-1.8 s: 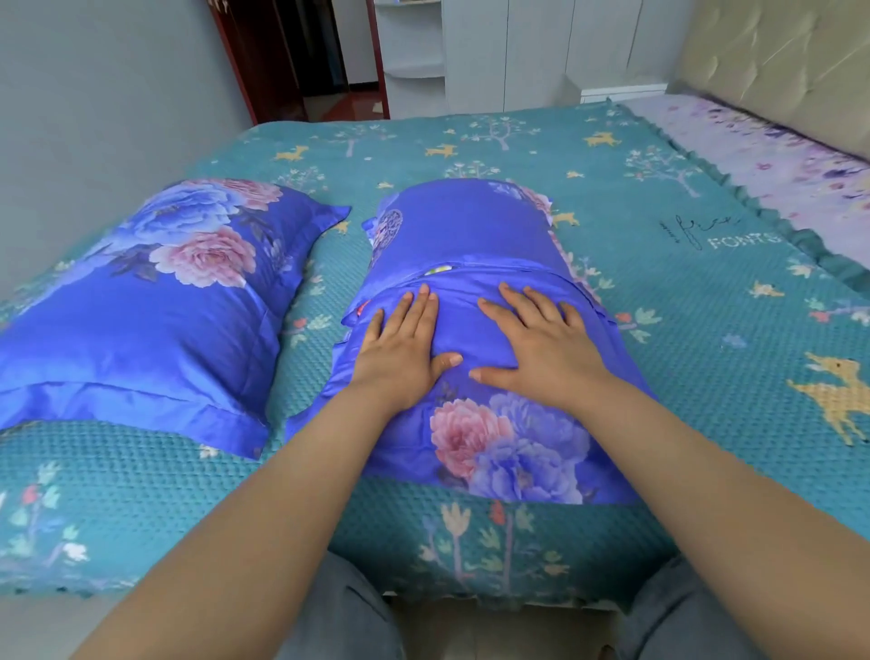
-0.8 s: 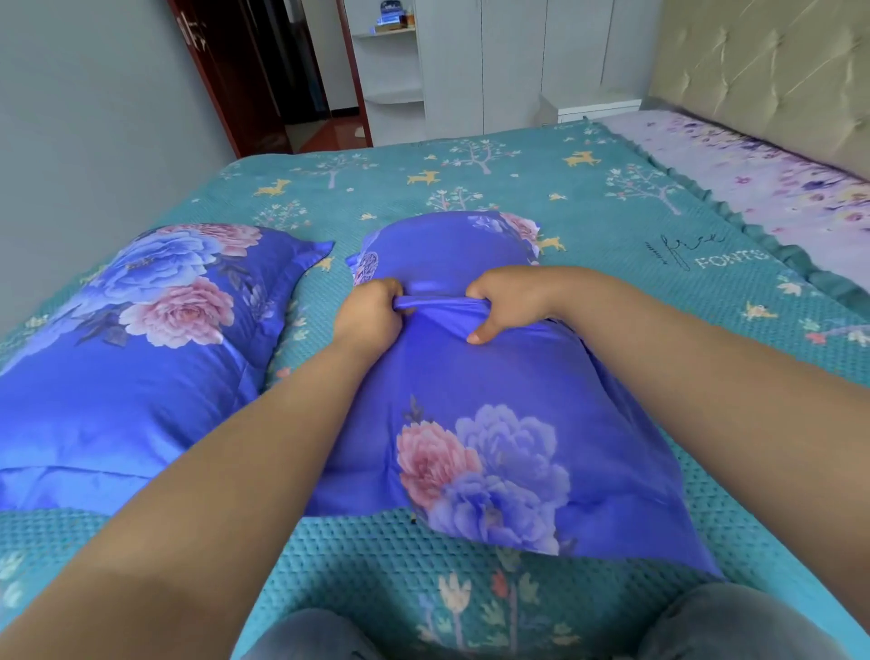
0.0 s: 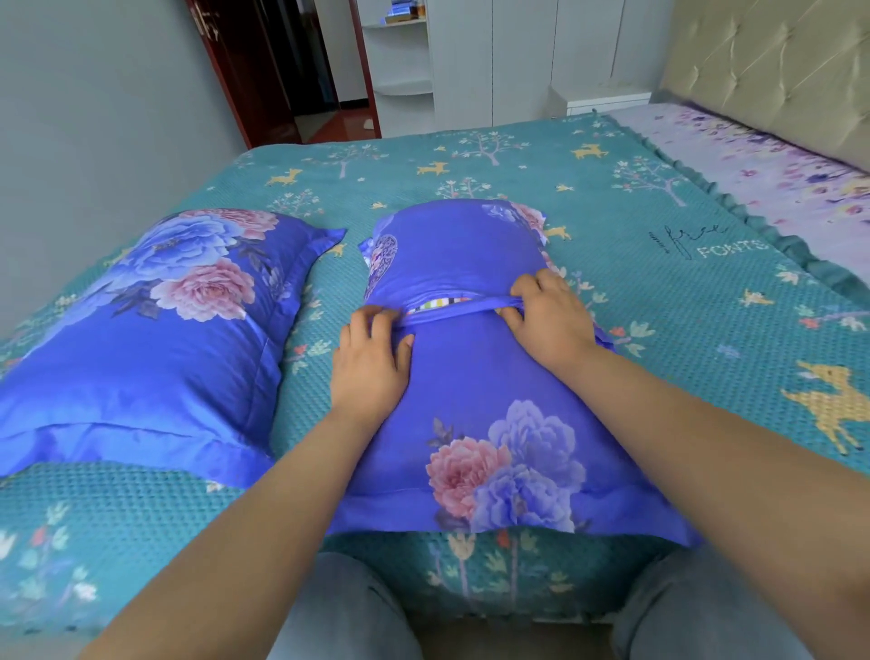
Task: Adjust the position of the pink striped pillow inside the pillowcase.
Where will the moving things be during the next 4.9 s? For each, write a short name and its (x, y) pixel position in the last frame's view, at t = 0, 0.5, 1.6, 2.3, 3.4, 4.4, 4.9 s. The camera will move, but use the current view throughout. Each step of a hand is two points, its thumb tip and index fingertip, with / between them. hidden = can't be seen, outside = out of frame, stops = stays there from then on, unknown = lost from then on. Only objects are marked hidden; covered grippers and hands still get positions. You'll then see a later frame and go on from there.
blue floral pillowcase: (469, 340) (471, 348) (448, 328) (469, 341) (448, 338) (461, 342) (477, 404)
pink striped pillow: (438, 303) (429, 310) (426, 296) (422, 304) (410, 310) (421, 305) (439, 351)
left hand: (411, 336)/(393, 321) (404, 409)/(392, 413) (437, 352)/(417, 343) (389, 373)/(389, 374) (437, 369)/(425, 358) (380, 355)/(341, 366) (395, 368)/(383, 371)
right hand: (503, 308)/(517, 295) (516, 452)/(506, 385) (465, 314)/(475, 331) (556, 346)/(564, 345) (490, 294)/(493, 282) (534, 355)/(585, 338) (546, 336)/(538, 298)

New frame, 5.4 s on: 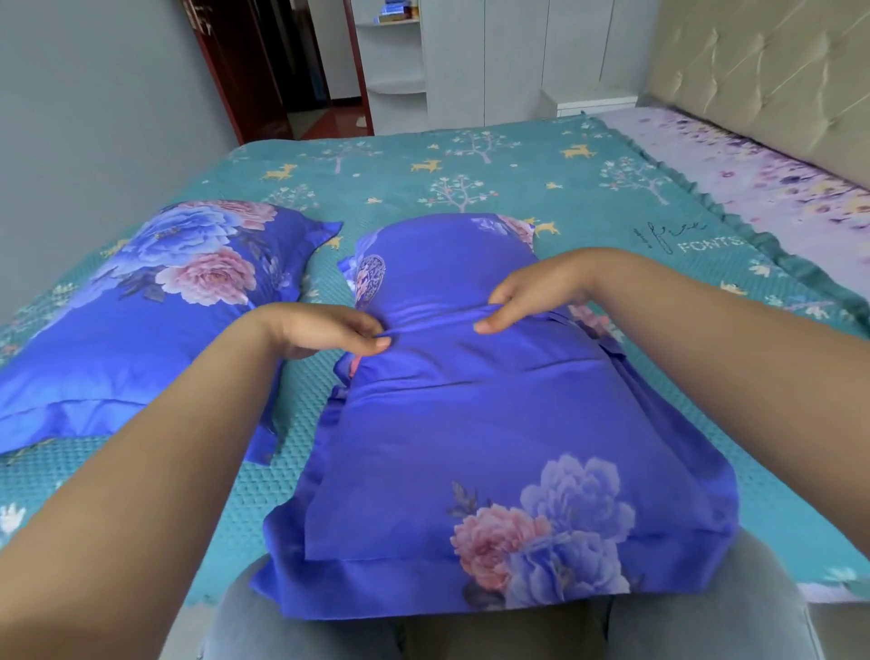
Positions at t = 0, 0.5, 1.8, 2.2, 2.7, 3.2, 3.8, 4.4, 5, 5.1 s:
blue floral pillowcase: (473, 381) (461, 368) (455, 360) (463, 367) (472, 363) (480, 367) (452, 371) (445, 373) (455, 373) (457, 372)
left hand: (399, 354)/(375, 357) (342, 349)/(330, 358) (397, 317)/(385, 311) (430, 310)/(404, 319) (440, 322)/(435, 323) (431, 310)/(418, 315) (367, 303)/(352, 299) (370, 324)/(367, 325) (416, 320)/(399, 328) (423, 333)/(407, 333)
right hand: (477, 332)/(506, 336) (499, 315)/(519, 313) (518, 284)/(519, 298) (522, 316)/(540, 332) (553, 295)/(553, 281) (561, 312)/(555, 301) (476, 267)/(464, 257) (453, 269)/(439, 265) (464, 306)/(462, 296) (460, 317)/(463, 305)

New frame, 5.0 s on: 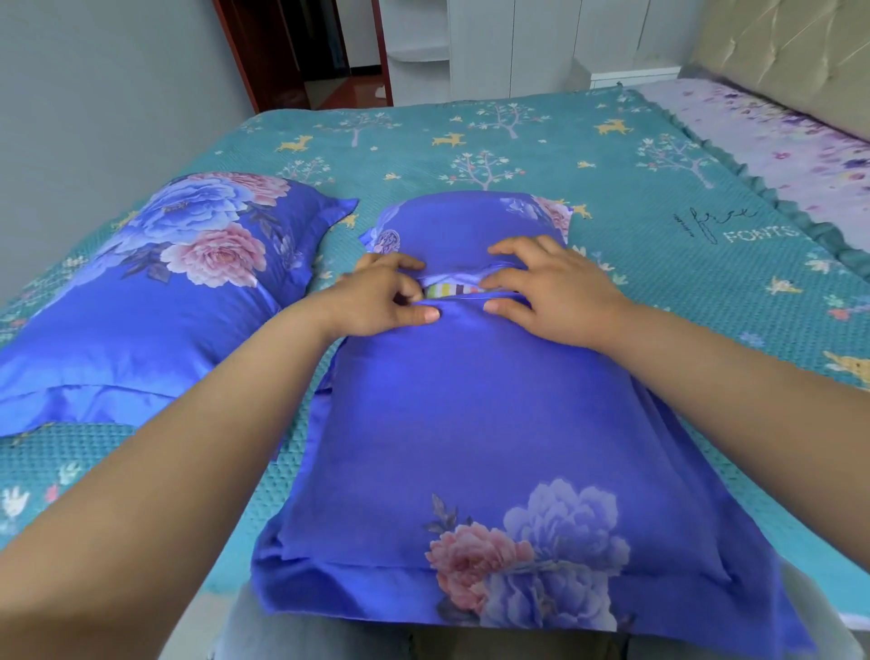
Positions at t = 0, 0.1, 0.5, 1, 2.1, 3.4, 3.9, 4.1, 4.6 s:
blue floral pillowcase: (478, 374) (481, 373) (486, 371) (469, 360) (461, 375) (477, 369) (492, 377) (487, 377) (528, 271)
left hand: (438, 314)/(418, 321) (445, 328)/(426, 327) (388, 339)/(373, 327) (359, 312)/(365, 303) (357, 312)/(356, 311) (319, 395)/(320, 383) (505, 330)/(487, 294) (481, 334)/(425, 294) (437, 281)/(466, 291)
right hand: (492, 300)/(489, 288) (487, 313)/(490, 298) (554, 292)/(559, 293) (572, 314)/(573, 303) (485, 283)/(497, 288) (626, 391)/(610, 385) (571, 348)/(598, 331) (564, 351)/(563, 361) (449, 109)/(428, 99)

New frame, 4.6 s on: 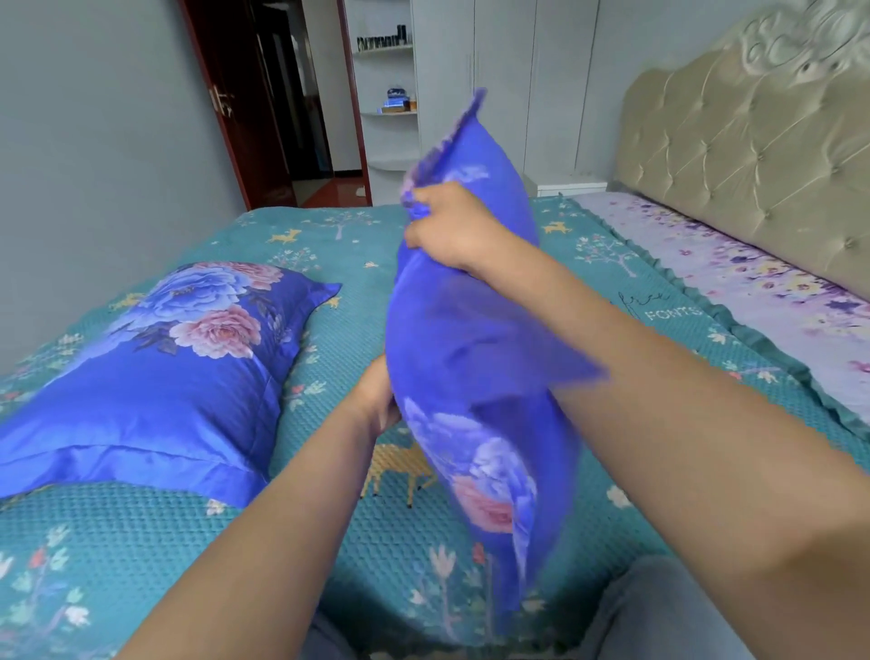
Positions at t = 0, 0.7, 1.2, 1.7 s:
blue floral pillowcase: (476, 340) (470, 397) (452, 383) (366, 353)
left hand: (409, 349)/(432, 357) (442, 396)/(412, 364) (375, 396)/(374, 398) (248, 362)/(245, 373)
right hand: (415, 236)/(402, 230) (485, 387)/(524, 368) (516, 368)/(529, 394) (435, 350)/(467, 340)

